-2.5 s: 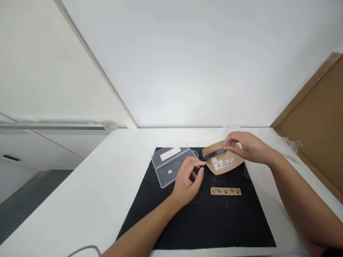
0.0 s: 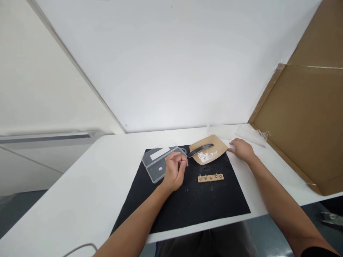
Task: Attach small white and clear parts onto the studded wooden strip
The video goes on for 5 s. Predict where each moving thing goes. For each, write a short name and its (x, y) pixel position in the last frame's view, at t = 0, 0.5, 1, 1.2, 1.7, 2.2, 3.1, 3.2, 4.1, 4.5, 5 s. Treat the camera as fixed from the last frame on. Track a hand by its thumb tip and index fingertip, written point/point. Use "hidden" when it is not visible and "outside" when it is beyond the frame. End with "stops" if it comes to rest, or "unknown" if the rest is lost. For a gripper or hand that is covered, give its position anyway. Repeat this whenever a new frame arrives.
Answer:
sheet of white adhesive dots: hidden (229, 143) (227, 139) (216, 147) (207, 159) (207, 152) (206, 159) (207, 160) (227, 147) (235, 149) (235, 149)
left hand: (185, 163)/(181, 155) (186, 163)/(182, 155) (187, 162)/(187, 156) (192, 164)/(193, 156) (199, 166)/(199, 162) (196, 162)/(197, 162) (197, 165)/(197, 165) (197, 165)/(197, 165) (191, 158)/(191, 154) (196, 162)/(198, 159) (203, 171)/(204, 170)
right hand: (227, 147)/(231, 145) (231, 145)/(232, 146) (231, 138)/(233, 135) (221, 146)/(222, 143) (210, 157)/(210, 152) (211, 156)/(214, 155) (215, 158)/(212, 156) (216, 158)/(212, 157) (236, 145)/(230, 143) (238, 154)/(238, 150) (209, 171)/(208, 168)

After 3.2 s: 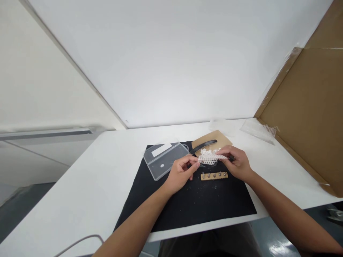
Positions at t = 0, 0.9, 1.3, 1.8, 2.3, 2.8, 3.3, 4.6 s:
sheet of white adhesive dots: (210, 158) (232, 144) (242, 146) stops
left hand: (200, 163)/(200, 163) (193, 156)/(193, 151) (199, 160)/(201, 156) (206, 170)/(207, 168) (208, 175)/(209, 172) (210, 177)/(210, 175) (215, 177)/(215, 168) (226, 172)/(225, 169)
right hand: (220, 156)/(216, 155) (243, 142)/(236, 140) (243, 151)/(244, 147) (213, 170)/(212, 167) (211, 175)/(209, 172) (212, 174)/(212, 175) (228, 167)/(226, 167) (231, 173)/(227, 173)

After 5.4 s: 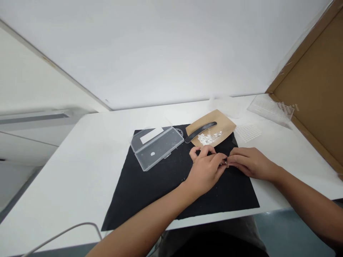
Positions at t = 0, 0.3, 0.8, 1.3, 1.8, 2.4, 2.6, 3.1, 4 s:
left hand: (225, 163)/(226, 161) (225, 163)/(224, 163) (225, 163)/(223, 165) (225, 163)/(224, 166) (224, 164)/(225, 164) (219, 165)/(220, 165) stops
right hand: (232, 164)/(227, 164) (232, 163)/(227, 164) (232, 164)/(227, 164) (232, 165)/(235, 168) (229, 167)/(230, 164) (228, 168)/(225, 161) (227, 168)/(223, 162) (227, 169)/(223, 163) (227, 166)/(229, 167)

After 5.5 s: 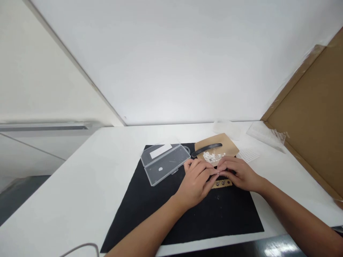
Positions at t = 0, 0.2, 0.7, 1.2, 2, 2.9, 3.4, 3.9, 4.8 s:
small metal stud stand: (219, 172) (219, 174) (219, 173) (218, 174) (219, 175) (219, 174) (220, 175) (218, 179) (216, 182)
left hand: (216, 176)/(218, 173) (216, 176)/(219, 174) (214, 174)/(215, 175) (214, 173)/(217, 172) (216, 174)/(216, 176) (215, 174)/(218, 173) (215, 173)/(217, 174) (214, 177)/(214, 180) (214, 182)/(209, 186)
right hand: (220, 174)/(217, 175) (221, 174)/(218, 176) (219, 177)/(217, 175) (217, 178)/(217, 176) (217, 177)/(216, 177) (219, 177)/(222, 181) (220, 178)/(221, 181) (218, 179)/(220, 182) (218, 183)/(217, 186)

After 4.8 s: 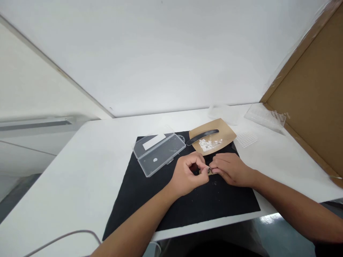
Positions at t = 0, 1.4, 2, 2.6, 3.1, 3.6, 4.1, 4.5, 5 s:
small metal stud stand: (211, 170) (214, 170) (215, 171) (215, 174) (215, 175) (215, 171) (215, 169) (214, 163) (216, 165)
left hand: (209, 170)/(203, 174) (214, 171)/(211, 173) (216, 174)/(209, 173) (216, 178)/(210, 177) (215, 181)/(209, 180) (213, 174)/(211, 172) (215, 170)/(211, 171) (211, 167)/(211, 164) (211, 167)/(213, 165)
right hand: (213, 171)/(212, 173) (215, 171)/(213, 173) (215, 169)/(213, 171) (216, 171)/(214, 174) (217, 173)/(213, 175) (215, 172)/(214, 172) (215, 173)/(215, 173) (217, 160)/(222, 175) (218, 160)/(218, 174)

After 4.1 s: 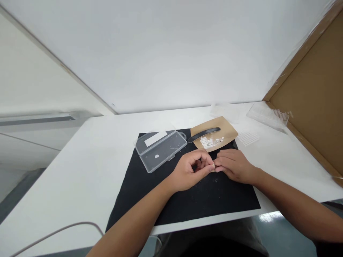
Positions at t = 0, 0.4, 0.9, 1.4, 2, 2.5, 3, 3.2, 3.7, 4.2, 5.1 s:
left hand: (216, 167)/(212, 168) (212, 163)/(212, 161) (212, 164)/(214, 162) (212, 163)/(213, 162) (211, 164)/(213, 162) (210, 165)/(211, 165) (210, 165)/(210, 166) (210, 166)/(209, 168) (213, 167)/(207, 172) (215, 166)/(212, 170) (215, 171)/(215, 170)
right hand: (215, 169)/(216, 170) (218, 157)/(223, 172) (219, 157)/(219, 171) (216, 167)/(216, 169) (214, 167)/(217, 168) (213, 168)/(216, 168) (213, 169)/(216, 169) (213, 170)/(215, 169) (216, 169)/(215, 171) (218, 164)/(216, 171) (219, 168)/(217, 169)

